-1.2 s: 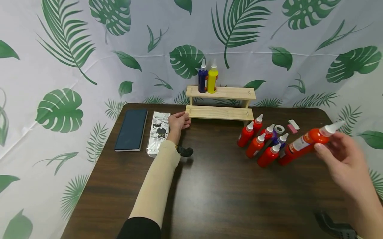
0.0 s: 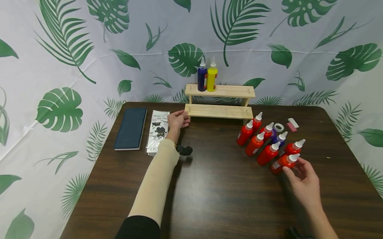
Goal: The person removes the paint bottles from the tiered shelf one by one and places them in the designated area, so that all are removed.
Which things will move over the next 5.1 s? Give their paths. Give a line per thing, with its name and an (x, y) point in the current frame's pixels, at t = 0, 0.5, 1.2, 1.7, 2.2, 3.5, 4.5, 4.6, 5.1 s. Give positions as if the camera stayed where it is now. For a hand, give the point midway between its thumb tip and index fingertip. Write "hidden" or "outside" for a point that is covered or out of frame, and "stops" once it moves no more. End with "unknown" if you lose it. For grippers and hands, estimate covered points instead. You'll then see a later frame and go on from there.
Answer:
yellow paint bottle: (212, 78) (212, 78) (212, 78) (212, 78) (211, 78) (232, 129) (239, 145) stops
right hand: (291, 160) (291, 159) (288, 126) (230, 82) (217, 70) (236, 121) (243, 140) stops

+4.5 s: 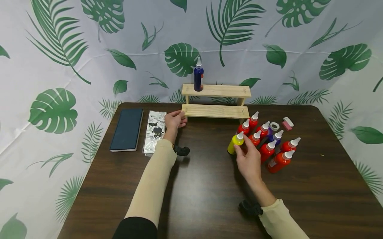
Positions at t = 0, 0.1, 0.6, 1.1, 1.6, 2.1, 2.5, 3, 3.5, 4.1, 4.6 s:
dark blue paint bottle: (199, 78) (199, 78) (199, 78) (199, 78) (199, 78) (199, 78) (199, 78) (198, 81) (217, 96) (250, 148) (247, 155)
right hand: (239, 139) (239, 140) (239, 139) (255, 125) (222, 89) (204, 71) (201, 72) (201, 73) (222, 88) (254, 145) (252, 152)

